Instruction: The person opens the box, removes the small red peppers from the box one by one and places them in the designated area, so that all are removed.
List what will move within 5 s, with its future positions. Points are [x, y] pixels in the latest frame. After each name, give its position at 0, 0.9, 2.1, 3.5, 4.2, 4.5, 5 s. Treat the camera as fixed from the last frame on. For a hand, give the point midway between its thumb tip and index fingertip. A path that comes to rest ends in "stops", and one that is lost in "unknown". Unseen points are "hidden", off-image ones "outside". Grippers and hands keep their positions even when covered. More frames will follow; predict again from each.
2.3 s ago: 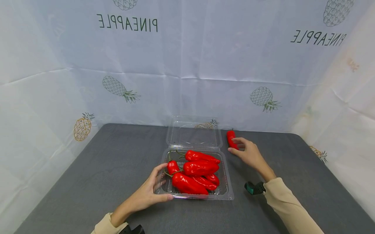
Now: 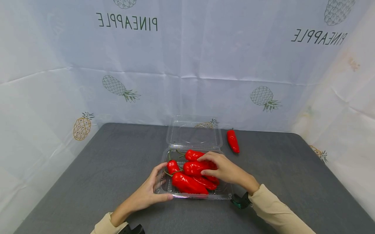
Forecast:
red pepper: [200, 168] [199, 170] [203, 164] [220, 148] [227, 145] [230, 144] [235, 143]
right hand: [200, 170] [197, 172] [202, 163] [220, 149] [228, 144] [231, 143] [236, 140]

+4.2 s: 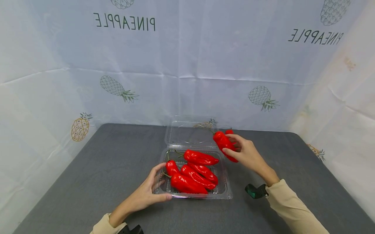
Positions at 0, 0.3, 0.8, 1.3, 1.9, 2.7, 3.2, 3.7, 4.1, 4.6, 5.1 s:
red pepper: [226, 145] [229, 144] [233, 143] [236, 141] [243, 140] stops
right hand: [226, 144] [229, 143] [234, 140] [240, 138] [245, 136] [248, 136] [248, 137] [249, 138] [250, 139] [251, 142] [251, 143]

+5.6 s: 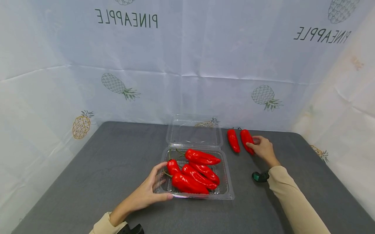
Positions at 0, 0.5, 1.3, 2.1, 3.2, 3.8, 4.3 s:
right hand: [252, 142] [253, 142] [249, 140] [235, 145] [219, 151] [210, 156] [204, 162]

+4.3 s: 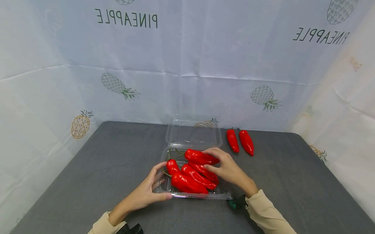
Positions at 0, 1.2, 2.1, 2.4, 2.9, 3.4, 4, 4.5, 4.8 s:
red pepper: [201, 157] [200, 158] [200, 160] [199, 161] [200, 165] [202, 165] stops

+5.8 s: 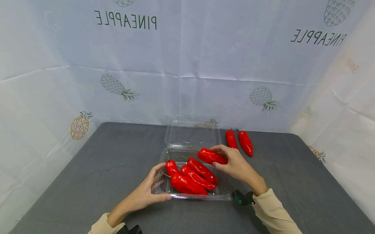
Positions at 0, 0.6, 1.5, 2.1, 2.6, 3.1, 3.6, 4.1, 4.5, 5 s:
red pepper: [212, 157] [220, 151] [231, 149] [238, 145] [244, 145] [250, 145] [256, 144] [258, 143] stops
right hand: [212, 159] [220, 153] [231, 147] [240, 142] [244, 141] [252, 141] [258, 140] [261, 139] stops

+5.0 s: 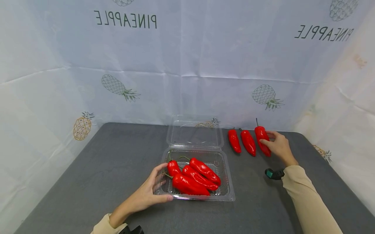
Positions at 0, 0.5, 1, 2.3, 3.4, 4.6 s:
right hand: [266, 136] [266, 138] [266, 140] [267, 141] [265, 139] [251, 144]

